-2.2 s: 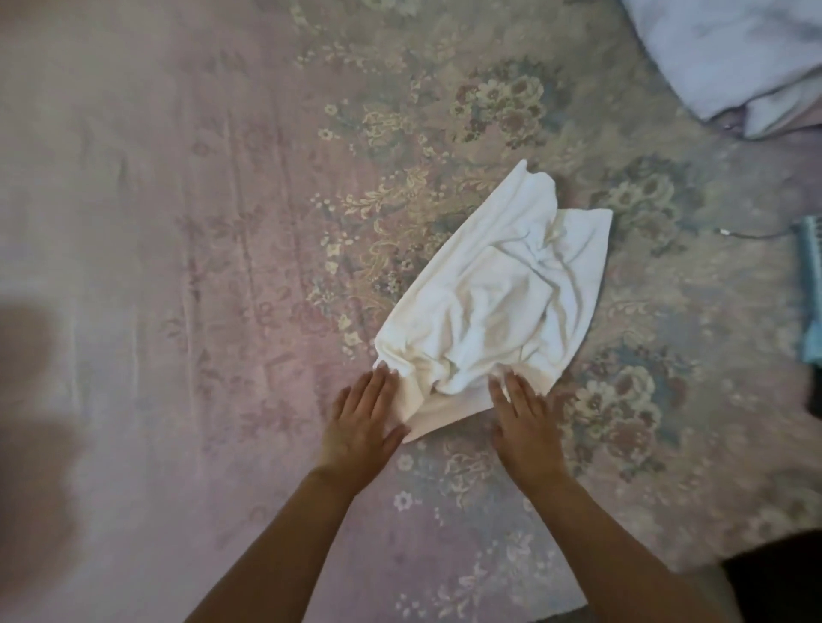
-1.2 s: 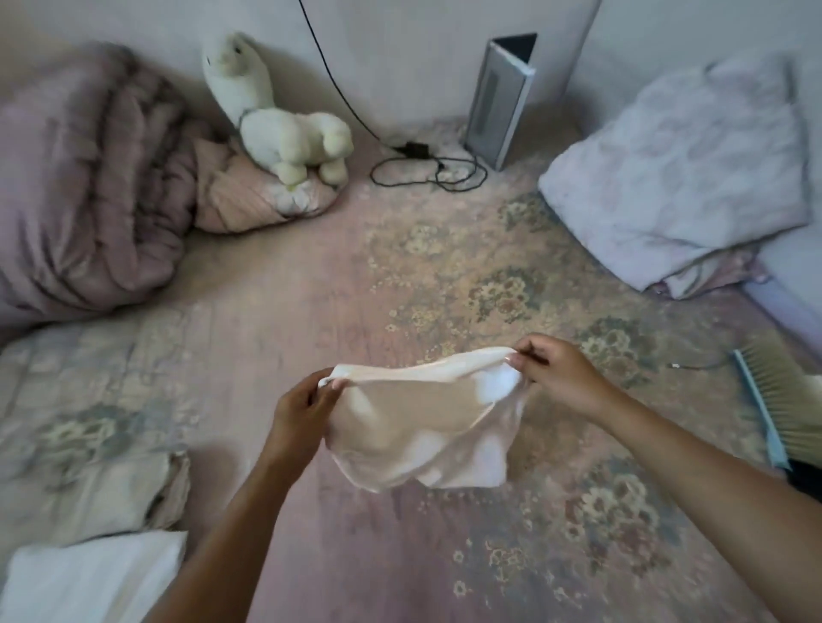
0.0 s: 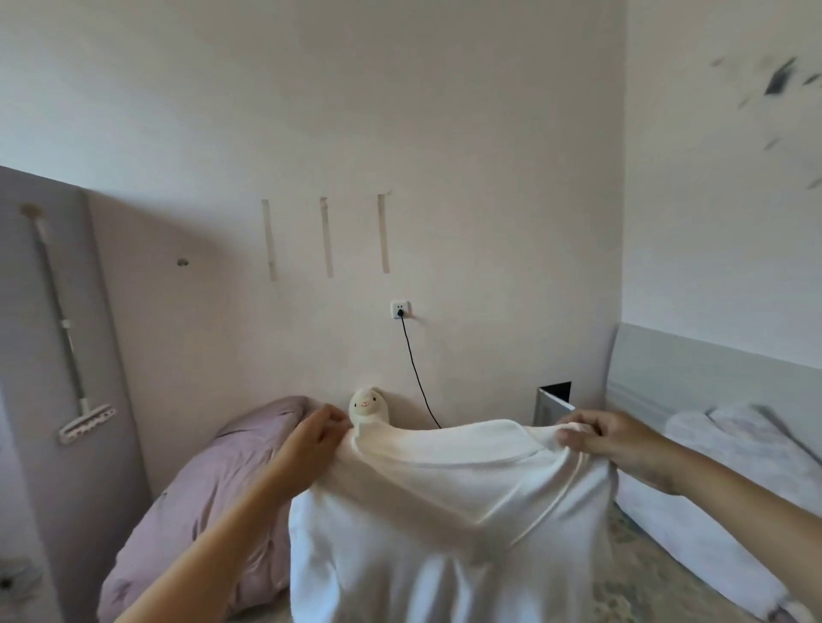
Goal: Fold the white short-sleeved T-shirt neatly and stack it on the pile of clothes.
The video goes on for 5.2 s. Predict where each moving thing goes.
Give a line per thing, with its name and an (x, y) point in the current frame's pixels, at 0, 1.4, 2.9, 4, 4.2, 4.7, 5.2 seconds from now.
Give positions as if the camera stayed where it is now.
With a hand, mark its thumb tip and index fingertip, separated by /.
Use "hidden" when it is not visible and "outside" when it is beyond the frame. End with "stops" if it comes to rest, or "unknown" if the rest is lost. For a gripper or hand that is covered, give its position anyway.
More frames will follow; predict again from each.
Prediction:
white short-sleeved T-shirt: (452, 540) (518, 522) outside outside outside stops
left hand: (333, 425)/(336, 432) (365, 369)/(366, 394) outside outside outside outside outside
right hand: (551, 428)/(555, 438) (599, 366)/(608, 377) outside outside outside outside outside

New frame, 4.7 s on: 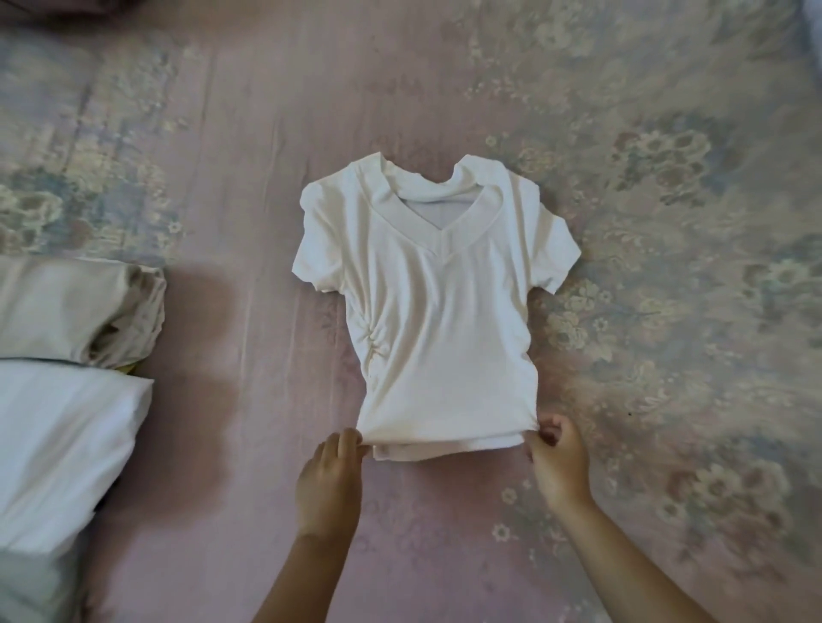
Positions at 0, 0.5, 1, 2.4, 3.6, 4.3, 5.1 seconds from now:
white short-sleeved T-shirt: (441, 315) (440, 311) (442, 304) (444, 314) (439, 329) (441, 332) (444, 344)
left hand: (362, 462)/(354, 451) (414, 420)/(381, 394) (382, 367)/(385, 368) (335, 408)/(339, 396) (310, 473)/(312, 460) (313, 470)/(317, 461) (390, 533)/(434, 504)
right hand: (523, 425)/(529, 422) (483, 456)/(494, 418) (516, 365)/(527, 390) (524, 399)/(538, 411) (577, 443)/(573, 421) (559, 442)/(553, 447) (549, 471)/(538, 465)

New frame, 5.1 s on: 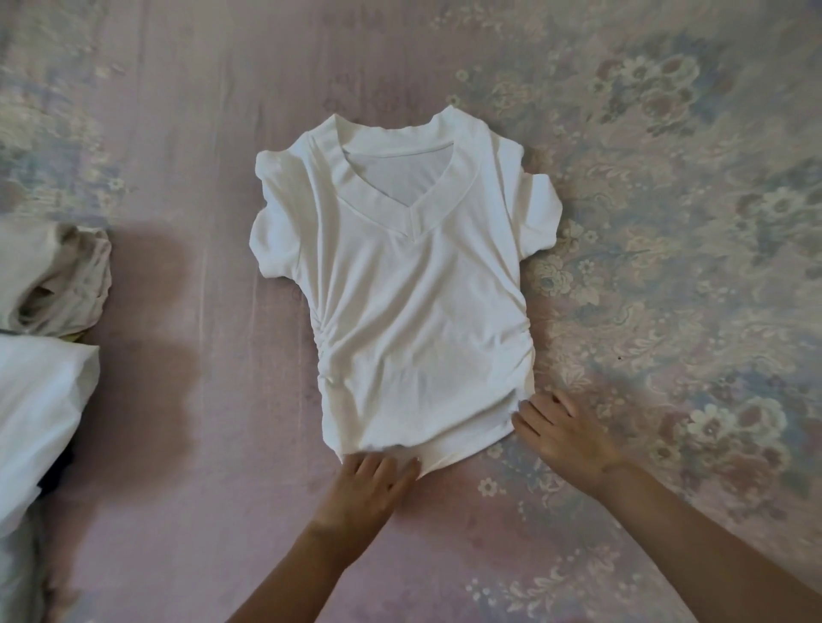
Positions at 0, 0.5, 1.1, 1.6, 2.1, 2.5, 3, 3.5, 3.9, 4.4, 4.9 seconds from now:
left hand: (370, 494)/(414, 461) (358, 461)/(389, 419) (383, 440)/(389, 432) (361, 455)/(388, 441) (418, 470)/(422, 407) (467, 289)/(456, 246) (475, 291)/(461, 253) (425, 305)/(416, 286) (432, 250)/(461, 221) (373, 240)/(401, 197) (309, 212)/(294, 200)
right hand: (536, 422)/(524, 416) (549, 441)/(527, 413) (527, 401)/(506, 389) (557, 411)/(541, 402) (498, 437)/(486, 405) (558, 213)/(565, 217) (577, 180)/(586, 179) (485, 234)/(488, 226) (507, 365)/(522, 371) (514, 392)/(526, 358) (336, 310)/(344, 268)

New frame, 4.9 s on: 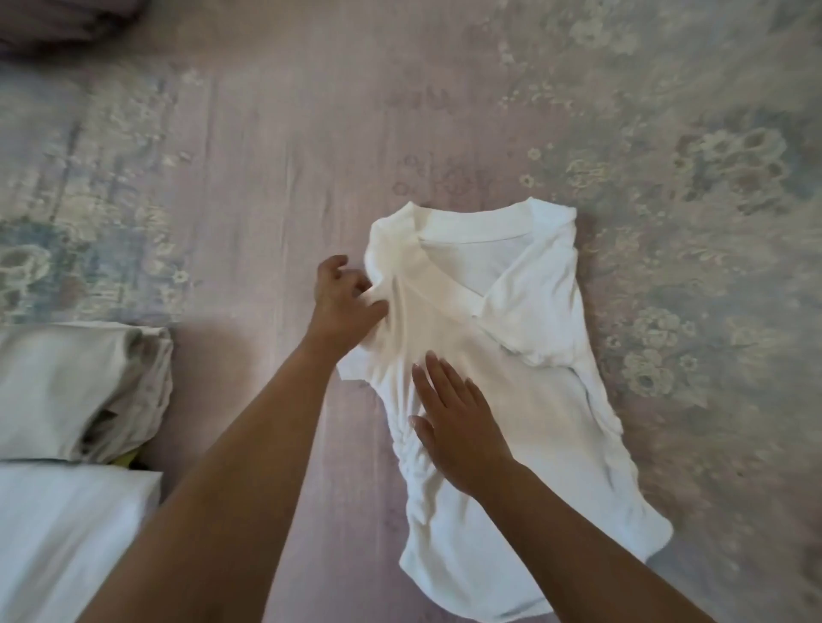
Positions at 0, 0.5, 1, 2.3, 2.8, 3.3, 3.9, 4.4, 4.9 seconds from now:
white short-sleeved T-shirt: (498, 398) (492, 394) (502, 402) (500, 549) (490, 464) (483, 460) (512, 382) hidden hidden
left hand: (381, 304)/(363, 290) (323, 316)/(315, 318) (415, 247)/(406, 263) outside (385, 424)/(368, 422) (365, 413)/(333, 408) (351, 383)/(349, 370) unknown
right hand: (415, 418)/(421, 368) (383, 436)/(397, 379) (482, 482)/(493, 441) outside (569, 403)/(577, 388) (563, 368)/(575, 363) (648, 341)/(639, 330) unknown

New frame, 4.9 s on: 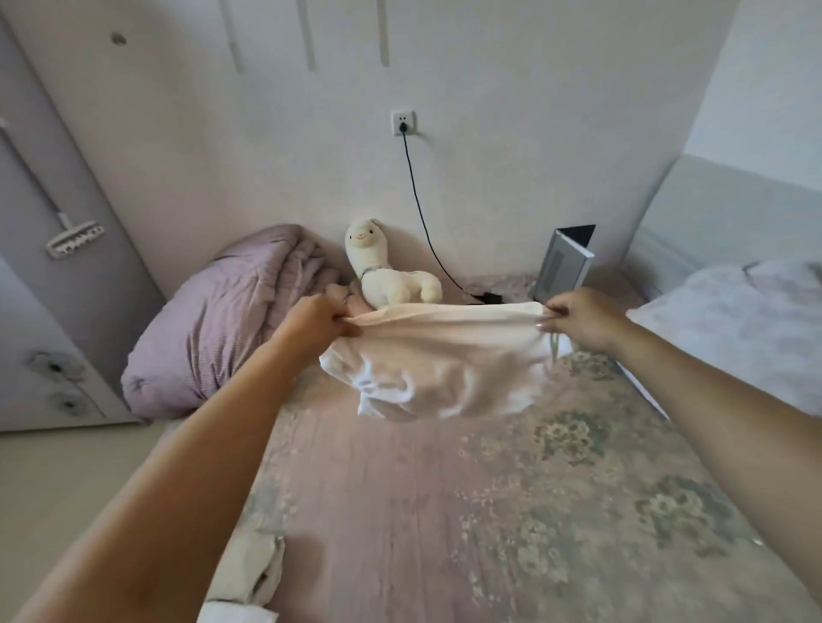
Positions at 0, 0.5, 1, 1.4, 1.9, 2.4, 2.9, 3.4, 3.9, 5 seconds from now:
white short-sleeved T-shirt: (443, 360) (454, 563) outside (442, 597) (451, 580) (477, 590) (476, 590) (476, 590) (475, 579) (479, 577)
left hand: (359, 327)/(342, 336) (377, 546)/(368, 553) (398, 603)/(391, 611) (380, 546)/(377, 551) (399, 552)/(400, 556) (485, 530)/(483, 528) (478, 589)/(480, 563) outside/(472, 584) (469, 620)/(473, 602) (432, 555)/(433, 567)
right hand: (535, 319)/(551, 326) (547, 540)/(562, 540) (508, 595)/(511, 595) (463, 534)/(466, 514) outside/(427, 614) (521, 621)/(530, 611) (505, 622)/(507, 601) outside/(501, 605) outside/(503, 600) (506, 550)/(514, 552)

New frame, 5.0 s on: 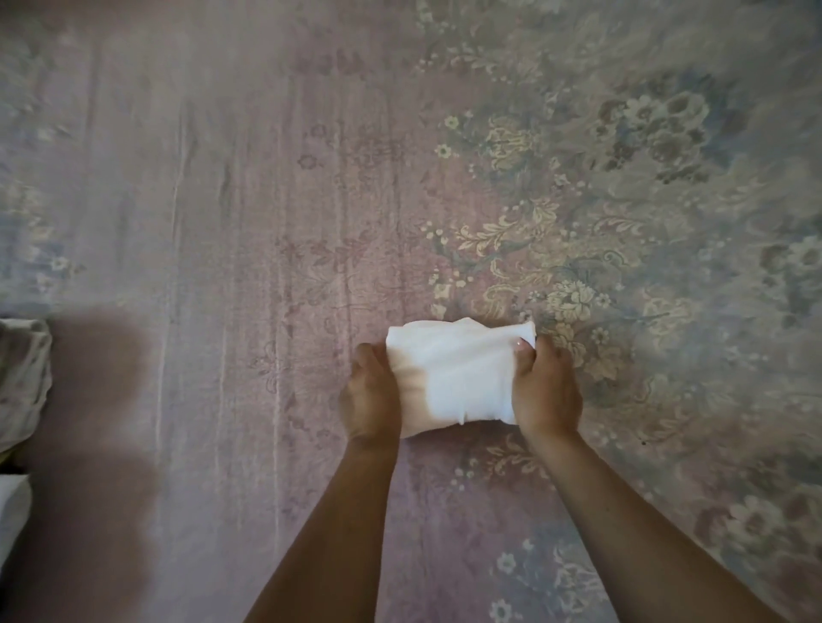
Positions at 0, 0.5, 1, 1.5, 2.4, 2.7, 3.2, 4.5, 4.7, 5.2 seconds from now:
white short-sleeved T-shirt: (459, 375) (460, 370) (460, 370) (453, 362) outside outside outside outside outside outside
left hand: (371, 345)/(374, 361) (456, 388)/(455, 339) (470, 413)/(437, 352) (424, 408)/(446, 366) outside outside outside outside outside outside
right hand: (519, 337)/(528, 335) (475, 395)/(483, 354) (488, 414)/(488, 338) (500, 396)/(466, 339) outside outside outside outside outside outside

